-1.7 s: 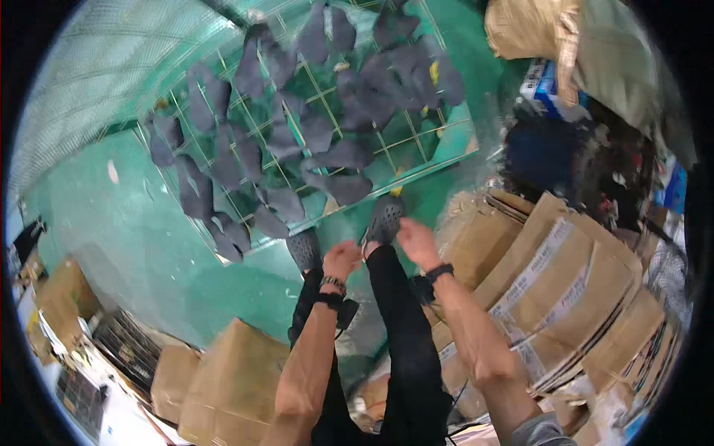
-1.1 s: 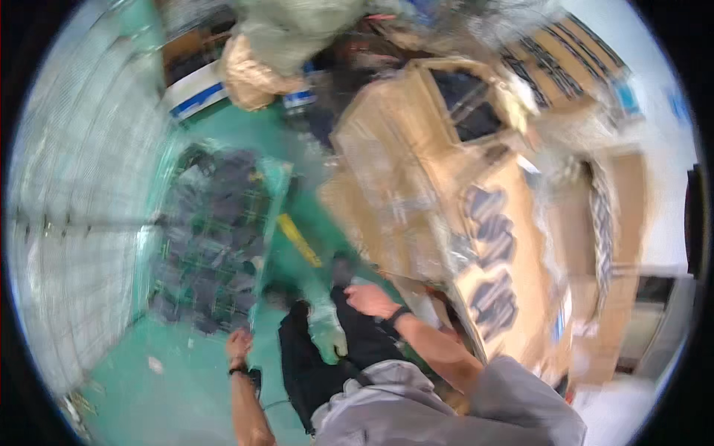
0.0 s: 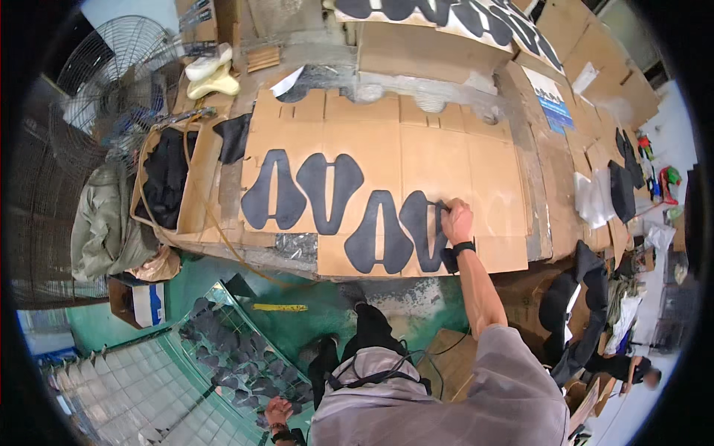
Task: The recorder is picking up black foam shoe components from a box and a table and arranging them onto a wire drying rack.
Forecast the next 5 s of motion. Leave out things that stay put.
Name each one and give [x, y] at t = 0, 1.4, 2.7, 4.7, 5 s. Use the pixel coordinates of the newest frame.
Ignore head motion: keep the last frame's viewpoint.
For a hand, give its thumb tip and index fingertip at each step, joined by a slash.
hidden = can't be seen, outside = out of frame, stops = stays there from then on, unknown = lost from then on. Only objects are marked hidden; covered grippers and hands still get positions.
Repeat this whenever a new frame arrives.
black slotted foam piece: [427, 227] [203, 364] [228, 329] hidden hidden
left hand: [267, 399]/[275, 397] [209, 368]/[208, 363] [231, 340]/[230, 341] [272, 370]/[273, 369] [193, 407]/[194, 403]
right hand: [443, 210]/[450, 199] [201, 359]/[204, 356] [222, 315]/[223, 314] [255, 326]/[259, 323] [283, 326]/[288, 322]

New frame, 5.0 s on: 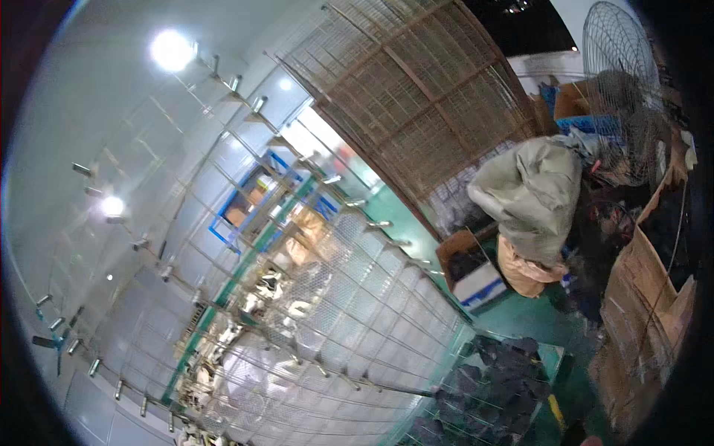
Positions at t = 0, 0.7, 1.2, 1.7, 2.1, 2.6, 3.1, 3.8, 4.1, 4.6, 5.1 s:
black slotted foam piece: hidden hidden hidden hidden hidden [571, 397] [534, 382] [528, 365] [540, 368] [531, 348] [538, 357]
left hand: [425, 398]/[427, 395] outside outside/[506, 443] outside outside [541, 413]/[557, 408] [521, 410]/[531, 407] [530, 384]/[535, 384] [541, 390]/[540, 392] [535, 371]/[535, 371] [544, 386]/[536, 390]

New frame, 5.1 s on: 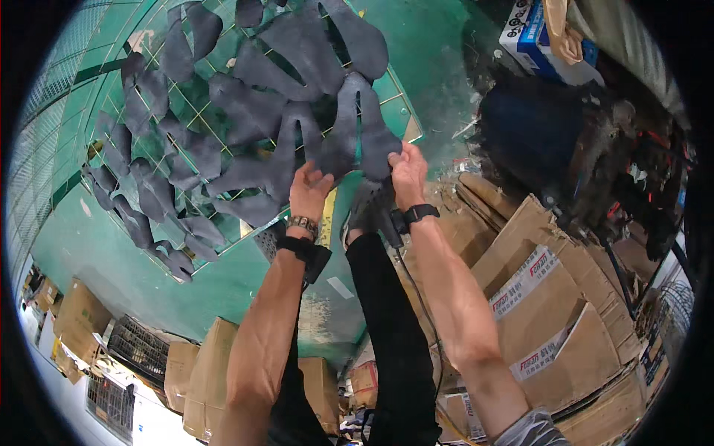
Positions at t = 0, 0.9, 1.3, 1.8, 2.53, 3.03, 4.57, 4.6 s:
left hand: [329, 177]/[311, 163] [301, 280]/[306, 271] [294, 315]/[295, 305] [248, 341]/[249, 326] [191, 337]/[191, 323] [220, 335]/[226, 328] [299, 323]/[300, 310] [311, 317]/[312, 304]
right hand: [386, 155]/[389, 143] [375, 261]/[378, 245] [355, 297]/[355, 280] [370, 353]/[369, 336] [419, 416]/[418, 406] [433, 400]/[436, 382] [377, 183]/[379, 179] [379, 167]/[384, 162]

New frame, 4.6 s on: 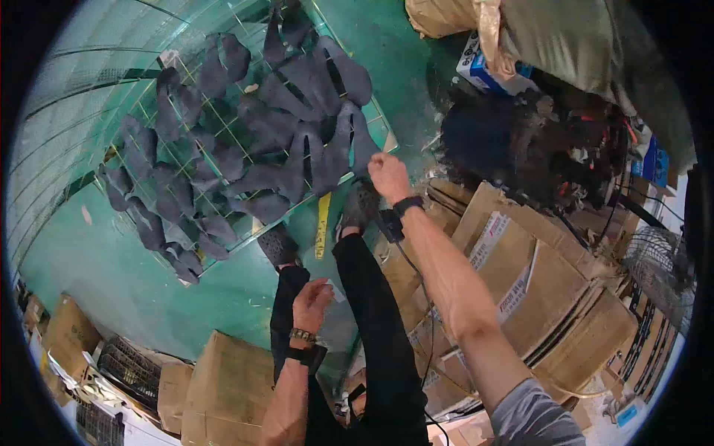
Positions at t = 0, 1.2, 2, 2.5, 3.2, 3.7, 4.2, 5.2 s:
black slotted foam piece: [350, 142] [339, 147] [350, 146] [356, 165] [333, 174] [336, 181] [333, 180] [361, 184]
black slotted foam piece: [337, 74] [337, 74] [351, 83] [348, 83] [339, 85] [338, 89] [337, 83] [334, 91]
left hand: [320, 291]/[320, 281] [317, 137]/[314, 131] [339, 87]/[339, 59] [344, 80]/[341, 51] [332, 71]/[336, 47] [326, 67]/[338, 54] [323, 73]/[333, 64] [333, 177]/[331, 163]
right hand: [370, 166]/[373, 164] [355, 129]/[363, 120] [358, 140]/[362, 136] [372, 168]/[375, 153] [370, 180]/[373, 168] [372, 184]/[377, 173] [368, 181]/[371, 169] [397, 191]/[404, 183]

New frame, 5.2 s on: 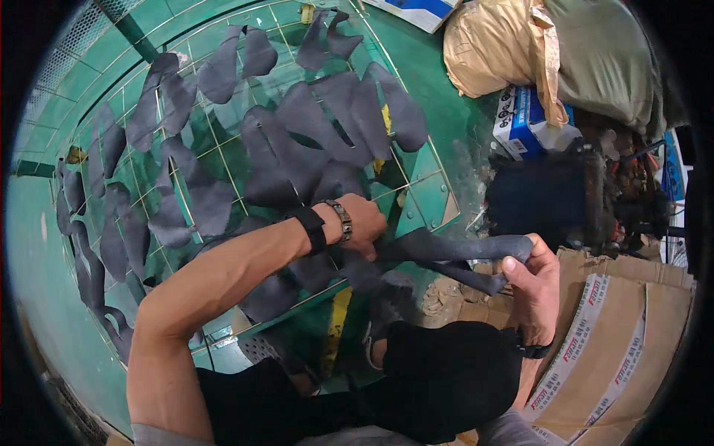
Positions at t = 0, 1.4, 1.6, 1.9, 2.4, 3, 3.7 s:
black slotted foam piece: [446, 256] hidden [506, 220] [494, 200] [432, 199] [457, 197] [410, 195]
left hand: [367, 260]/[362, 238] [384, 238]/[386, 227] [398, 246]/[407, 235] [443, 260]/[444, 252] [433, 169]/[429, 150] [432, 209]/[430, 177] [388, 189]/[376, 162]

